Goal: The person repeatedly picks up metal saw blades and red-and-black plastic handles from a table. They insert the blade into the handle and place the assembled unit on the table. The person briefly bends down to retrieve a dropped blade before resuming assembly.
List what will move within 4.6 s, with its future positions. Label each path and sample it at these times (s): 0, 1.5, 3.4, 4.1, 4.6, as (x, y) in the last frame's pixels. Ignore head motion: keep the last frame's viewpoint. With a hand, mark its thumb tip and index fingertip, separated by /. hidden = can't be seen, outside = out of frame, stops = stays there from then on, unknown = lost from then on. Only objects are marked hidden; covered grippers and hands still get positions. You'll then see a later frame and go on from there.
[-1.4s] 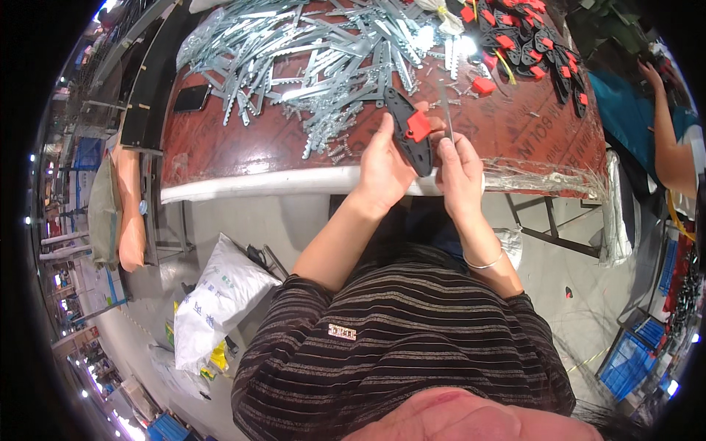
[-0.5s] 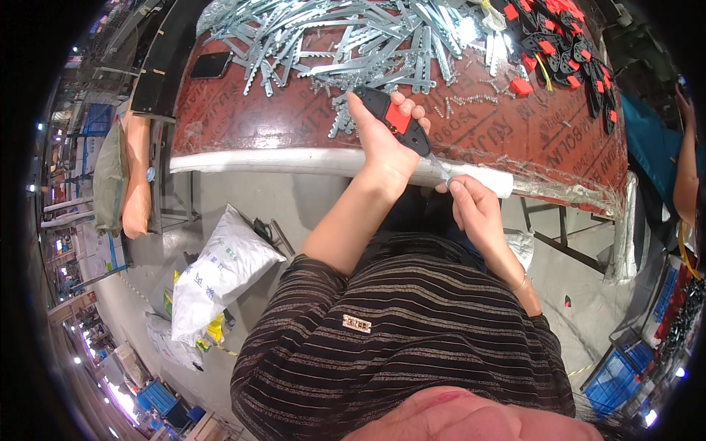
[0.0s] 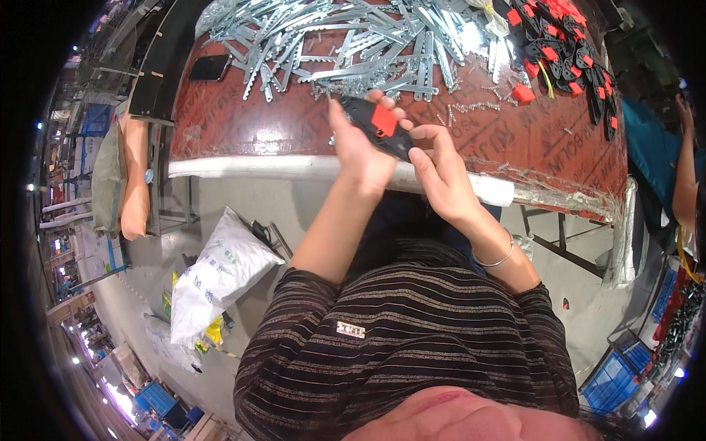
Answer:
black handle with red button: (377, 126) (300, 108) stops
serrated metal blade: (419, 158) hidden (331, 136) stops
black handle with red button: hidden (539, 47) (446, 96) (407, 111) (312, 88)
serrated metal blade: hidden (569, 158) (481, 154) (441, 148) (352, 122)
left hand: (332, 100)/(375, 98) (533, 59)/(537, 34) (440, 74)/(461, 78) (362, 64)/(400, 91) (277, 54)/(292, 50)
right hand: (414, 152)/(419, 137) (561, 148)/(566, 152) (486, 171)/(477, 170) (443, 147)/(437, 117) (450, 58)/(463, 46)

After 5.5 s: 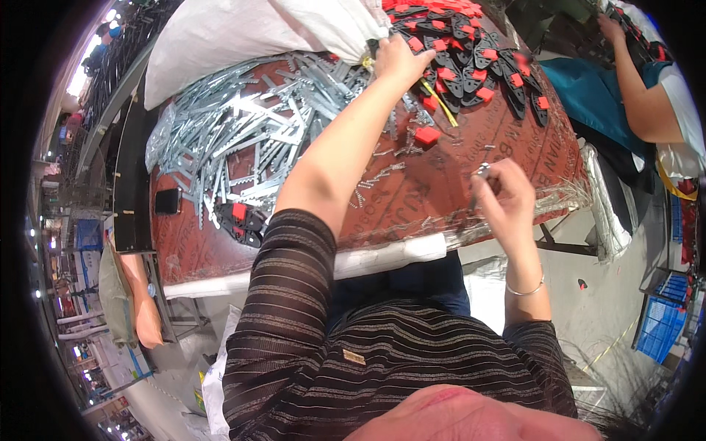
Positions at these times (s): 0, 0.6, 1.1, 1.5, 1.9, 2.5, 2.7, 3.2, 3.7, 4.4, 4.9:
black handle with red button: (395, 46) (376, 59) (326, 140) (314, 155) (329, 158) (333, 201) (337, 207) (254, 192) (233, 190) stops
serrated metal blade: (481, 176) (431, 157) (384, 184) (394, 185) (390, 195) (385, 223) (383, 231) (301, 198) (265, 205) hidden hidden
black handle with red button: hidden hidden hidden hidden hidden hidden hidden hidden hidden (445, 79) (408, 129)
serrated metal blade: hidden hidden hidden hidden hidden hidden hidden hidden (323, 144) (474, 184) (476, 142)
left hand: (433, 55)/(399, 41) (385, 82)/(381, 79) (324, 155)/(342, 158) (334, 169)/(344, 163) (355, 183)/(359, 174) (267, 174)/(314, 194) (270, 182)/(318, 201) (206, 182)/(227, 170) (209, 166)/(190, 165) (447, 92)/(448, 62) (407, 150)/(407, 138)
right hand: (478, 179)/(485, 180) (442, 186)/(433, 184) (397, 215)/(398, 206) (403, 221)/(398, 214) (398, 222)/(391, 226) (382, 234)/(374, 229) (372, 224)/(356, 207) (330, 187)/(331, 169) (327, 157)/(333, 148) (464, 184)/(465, 185) (470, 164)/(461, 157)

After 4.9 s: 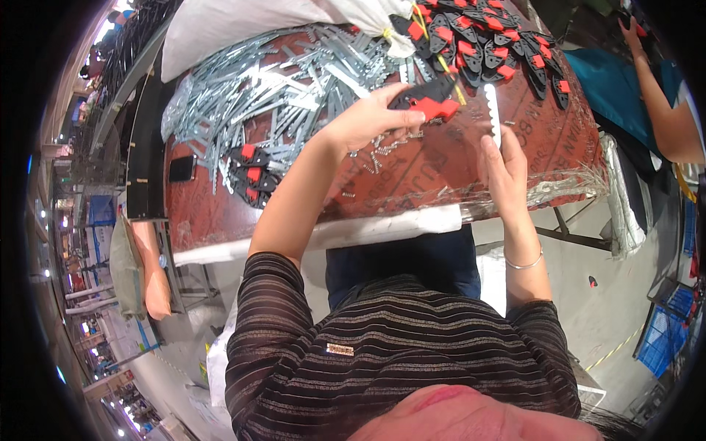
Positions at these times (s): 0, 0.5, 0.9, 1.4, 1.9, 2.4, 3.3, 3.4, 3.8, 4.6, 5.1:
black handle with red button: (425, 97) (397, 119) (356, 139) (346, 135) (351, 157) (357, 172) (355, 165) (356, 165) (336, 175) (267, 167) (254, 140)
serrated metal blade: (493, 114) (439, 159) (395, 170) (405, 181) (415, 162) (408, 174) (391, 196) (389, 197) (365, 203) (306, 180) (275, 168)
left hand: (423, 117)/(424, 107) (347, 133)/(376, 120) (320, 131)/(354, 114) (326, 130)/(338, 122) (351, 159)/(350, 139) (358, 190)/(364, 177) (299, 135)/(331, 153) (301, 137)/(335, 156) (274, 150)/(308, 162) (218, 163)/(233, 156) (221, 139)/(207, 139)
right hand: (487, 135)/(478, 128) (406, 157)/(419, 152) (407, 200)/(409, 184) (420, 207)/(419, 195) (433, 187)/(430, 174) (434, 190)/(424, 175) (395, 208)/(383, 180) (396, 209)/(384, 178) (359, 207)/(354, 174) (323, 184)/(315, 164) (355, 149)/(358, 138)

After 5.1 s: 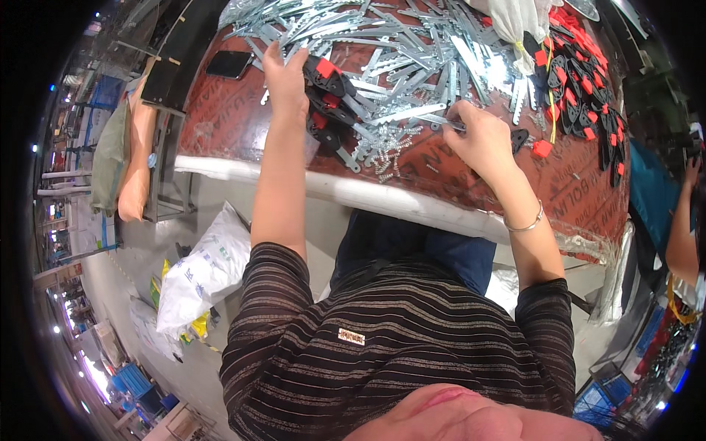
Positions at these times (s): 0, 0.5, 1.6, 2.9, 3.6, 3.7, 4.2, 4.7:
black handle with red button: (517, 140) (517, 140) (485, 146) (450, 139) (425, 129) (433, 135) (424, 138) (412, 123)
serrated metal blade: (443, 121) (541, 173) (536, 187) (517, 162) (469, 199) (469, 200) (449, 188) (441, 169)
left hand: (305, 47)/(282, 41) (478, 127)/(480, 113) (491, 155)/(498, 125) (408, 93)/(458, 109) (377, 89)/(424, 102) (385, 93)/(432, 109) (375, 92)/(429, 113) (363, 85)/(406, 92)
right hand: (449, 129)/(458, 120) (565, 203)/(568, 204) (536, 215)/(531, 207) (515, 200)/(504, 194) (486, 229)/(476, 231) (484, 227)/(474, 229) (455, 187)/(456, 198) (442, 166)/(442, 147)

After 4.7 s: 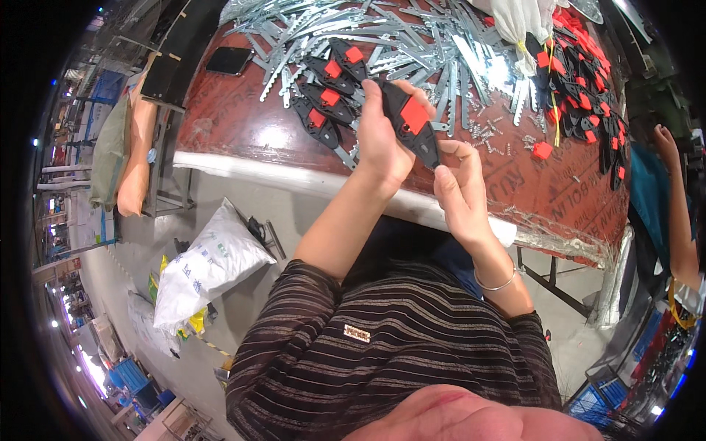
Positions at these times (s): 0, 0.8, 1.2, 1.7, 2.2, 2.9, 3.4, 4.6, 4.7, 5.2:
black handle with red button: (410, 121) (337, 75) stops
black handle with red button: hidden hidden hidden (565, 94) (504, 106) (468, 108) (474, 129) (323, 74) (347, 83) (347, 83)
serrated metal blade: hidden (429, 69) (519, 138) (542, 173) (513, 171) (486, 172) (487, 186) (354, 117) (362, 130) (362, 130)
serrated metal blade: hidden hidden hidden hidden hidden hidden hidden (478, 86) (478, 86) (513, 125)
left hand: (361, 82)/(405, 90) (343, 43)/(331, 26) (501, 84)/(502, 72) (562, 108)/(560, 93) (528, 131)/(527, 121) (495, 141)/(490, 120) (464, 115)/(488, 115) (302, 38)/(299, 34) (306, 38)/(298, 34) (476, 58)/(475, 41)
right hand: (439, 166)/(440, 147) (438, 81)/(432, 73) (533, 167)/(532, 164) (549, 201)/(545, 192) (529, 208)/(521, 201) (496, 207)/(503, 173) (493, 203)/(498, 170) (468, 95)/(478, 92) (465, 93)/(477, 91) (514, 114)/(518, 108)

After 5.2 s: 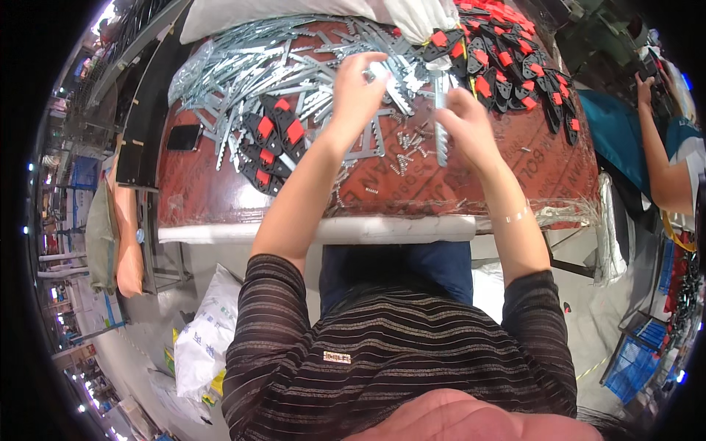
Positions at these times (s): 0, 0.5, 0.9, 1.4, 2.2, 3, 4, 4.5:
black handle with red button: (439, 44) (446, 40) (423, 115) (383, 142) (340, 146) (277, 130) stops
serrated metal blade: (441, 123) (522, 196) (492, 180) (458, 201) (396, 176) hidden hidden hidden
black handle with red button: hidden hidden hidden hidden hidden hidden (471, 86) (417, 119)
serrated metal blade: hidden hidden hidden hidden hidden (397, 88) (499, 181) (478, 183)
left hand: (389, 74)/(384, 58) (445, 48)/(438, 40) (394, 78)/(426, 84) (339, 104)/(363, 118) (293, 118)/(317, 125) (317, 85)/(303, 66) (479, 101)/(473, 77) (403, 123)/(415, 125)
right hand: (438, 113)/(441, 105) (520, 194)/(523, 192) (510, 196)/(512, 196) (480, 218)/(484, 215) (377, 172)/(383, 167) (396, 97)/(400, 80) (513, 210)/(502, 190) (509, 223)/(492, 189)

